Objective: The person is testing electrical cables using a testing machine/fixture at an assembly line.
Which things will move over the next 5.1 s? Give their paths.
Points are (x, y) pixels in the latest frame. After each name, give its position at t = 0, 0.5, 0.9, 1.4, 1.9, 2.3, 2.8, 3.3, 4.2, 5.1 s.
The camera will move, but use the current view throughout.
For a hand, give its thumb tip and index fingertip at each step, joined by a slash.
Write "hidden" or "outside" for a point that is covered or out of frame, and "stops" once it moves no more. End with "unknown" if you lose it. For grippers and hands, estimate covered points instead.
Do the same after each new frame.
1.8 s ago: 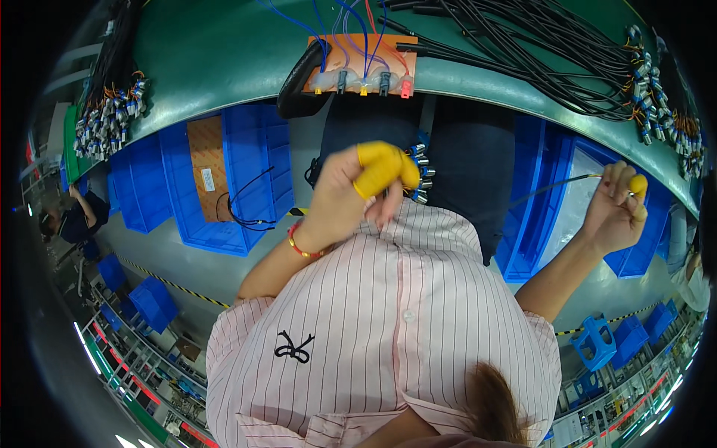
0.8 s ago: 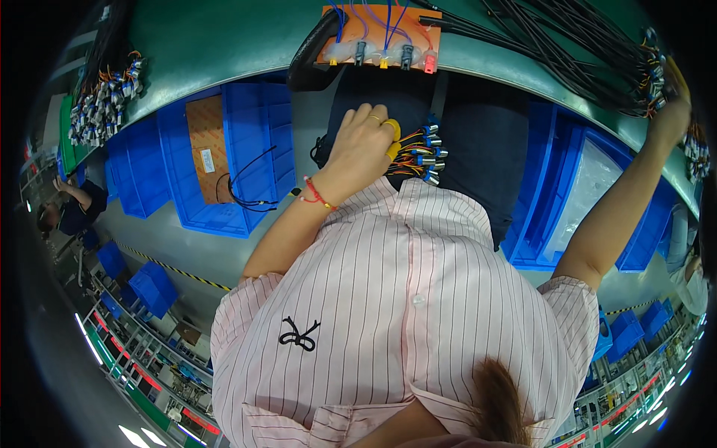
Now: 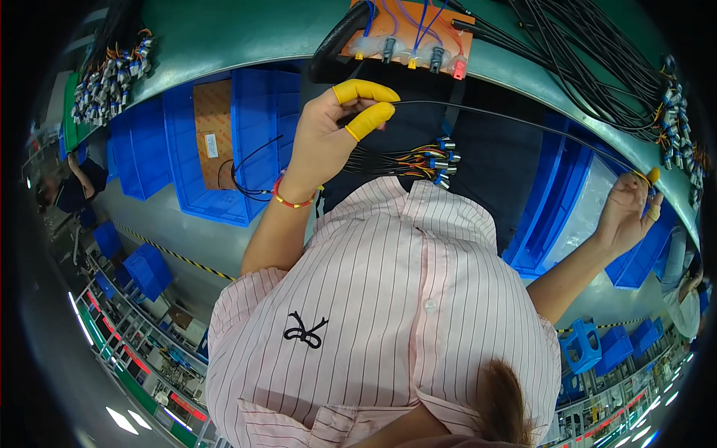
black cable with metal switch: (521, 120) (488, 178) (461, 183) (456, 176) (448, 190) (452, 185) (454, 186) (478, 191) (576, 87) hidden
left hand: (387, 111)/(390, 97) (366, 90)/(406, 74) (385, 93)/(415, 92) (403, 86)/(425, 86) (389, 83)/(416, 86) (395, 75)/(421, 78) (392, 62)/(428, 79) (414, 100)/(428, 123) (412, 147)/(423, 131) (418, 153)/(421, 148)
right hand: (658, 199)/(654, 171) (639, 217)/(639, 199) (598, 181)/(581, 155) (588, 163)/(562, 132) (589, 162)/(560, 131) (583, 163)/(561, 147) (597, 181)/(577, 186) (619, 196)/(605, 196) unknown

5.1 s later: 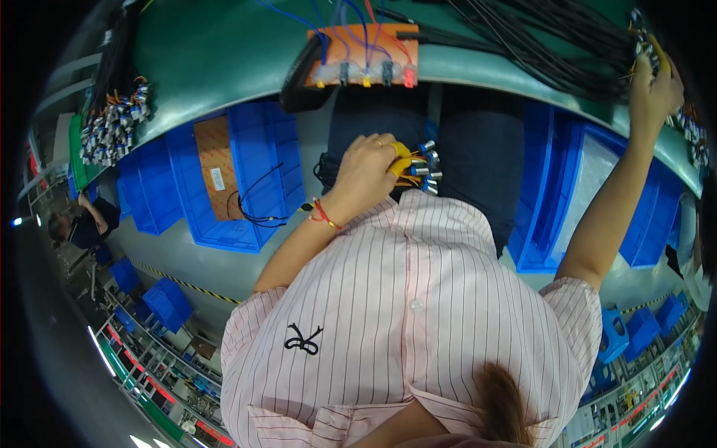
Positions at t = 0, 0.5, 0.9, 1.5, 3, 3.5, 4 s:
black cable with metal switch: hidden (393, 159) (488, 132) (450, 196) (434, 181) (438, 187) (520, 205)
left hand: (401, 163)/(404, 158) (433, 156)/(439, 146) (365, 136)/(373, 123) (348, 117)/(374, 108) (368, 99)/(379, 95) (360, 87)/(390, 101) (399, 156)/(409, 171)

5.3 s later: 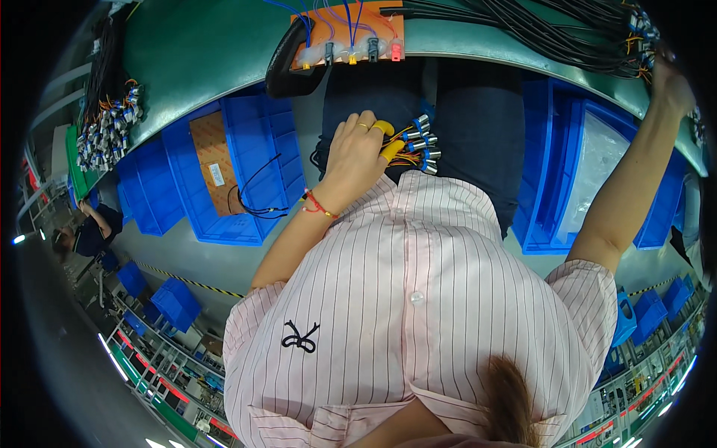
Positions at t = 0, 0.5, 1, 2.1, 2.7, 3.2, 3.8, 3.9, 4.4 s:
black cable with metal switch: hidden (384, 131) (444, 85) (422, 168) (437, 178) (438, 189) (444, 187) (445, 187) (467, 175)
left hand: (385, 147)/(385, 132) (412, 142)/(414, 129) (353, 122)/(361, 109) (281, 111)/(312, 87) (349, 91)/(374, 93) (347, 86)/(374, 88) (345, 61)/(388, 78) (348, 63)/(386, 78) (382, 117)/(403, 133)

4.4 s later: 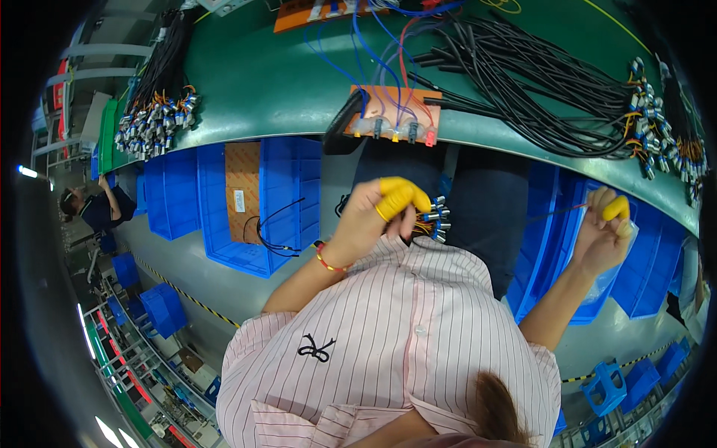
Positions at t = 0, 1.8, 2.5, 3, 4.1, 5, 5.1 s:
black cable with metal switch: (470, 244) (543, 153) stops
black cable with metal switch: hidden (408, 207) (494, 174) (463, 253) (427, 250) (483, 272) (493, 257)
left hand: (410, 188)/(424, 204) (440, 214)/(451, 212) (360, 168)/(382, 150) (378, 166)/(408, 165) (385, 145)/(406, 152) (408, 197)/(417, 216) (405, 189)/(419, 203)
right hand: (624, 223)/(614, 224) (503, 192)/(487, 179) (647, 253)/(645, 248) (626, 223)/(618, 227) (570, 191)/(552, 196) (630, 248)/(619, 234) (641, 255)/(636, 230)

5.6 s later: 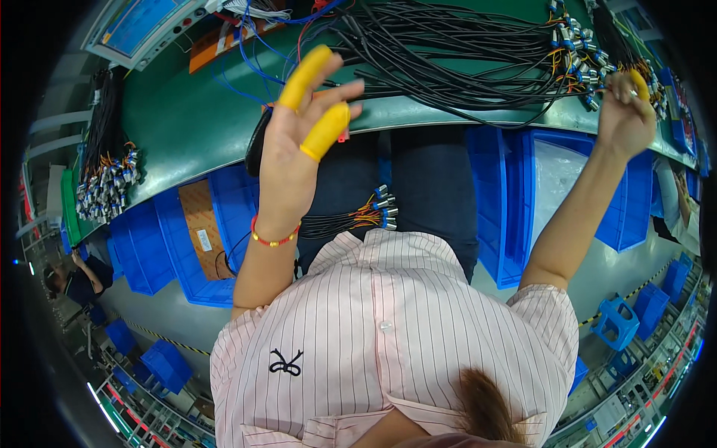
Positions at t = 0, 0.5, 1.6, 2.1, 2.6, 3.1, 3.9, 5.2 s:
pile of black cables: (465, 56) (472, 62) (508, 38) (481, 43) stops
black cable with metal switch: hidden hidden hidden hidden (384, 191) (425, 159) (403, 234) (413, 240)
left hand: (336, 105)/(339, 68) (413, 149)/(433, 97) (470, 38)/outside (351, 212)/(350, 191) (347, 210)/(355, 197) (299, 172)/(317, 155) (312, 164)/(334, 160) (327, 169)/(345, 182)
right hand: (642, 103)/(629, 70) (582, 56)/(580, 48) (584, 39)/(595, 29) (383, 211)/(380, 194) (475, 155)/(467, 147) (580, 172)/(577, 165) (521, 147)/(508, 149) (558, 164)/(547, 174)

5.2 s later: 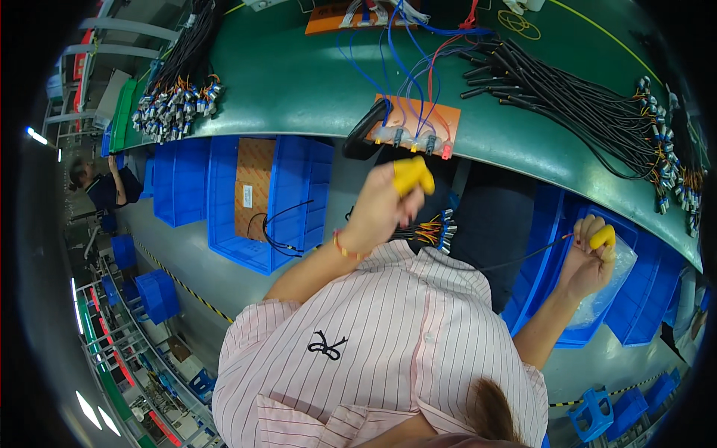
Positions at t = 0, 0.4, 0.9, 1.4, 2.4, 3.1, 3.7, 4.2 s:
black cable with metal switch: (465, 269) (528, 241) (562, 155) (558, 153) (542, 145) stops
black cable with metal switch: hidden hidden hidden hidden (498, 202) (467, 231) (458, 243) (464, 240)
left hand: (419, 177)/(430, 195) (457, 141)/(478, 132) (434, 212)/(444, 202) (415, 228)/(425, 220) (386, 174)/(406, 159) (411, 172)/(426, 172) (402, 163)/(419, 163) (409, 151)/(433, 167)
right hand: (609, 244)/(597, 250) (668, 273)/(663, 266) (677, 208)/(674, 189) unknown

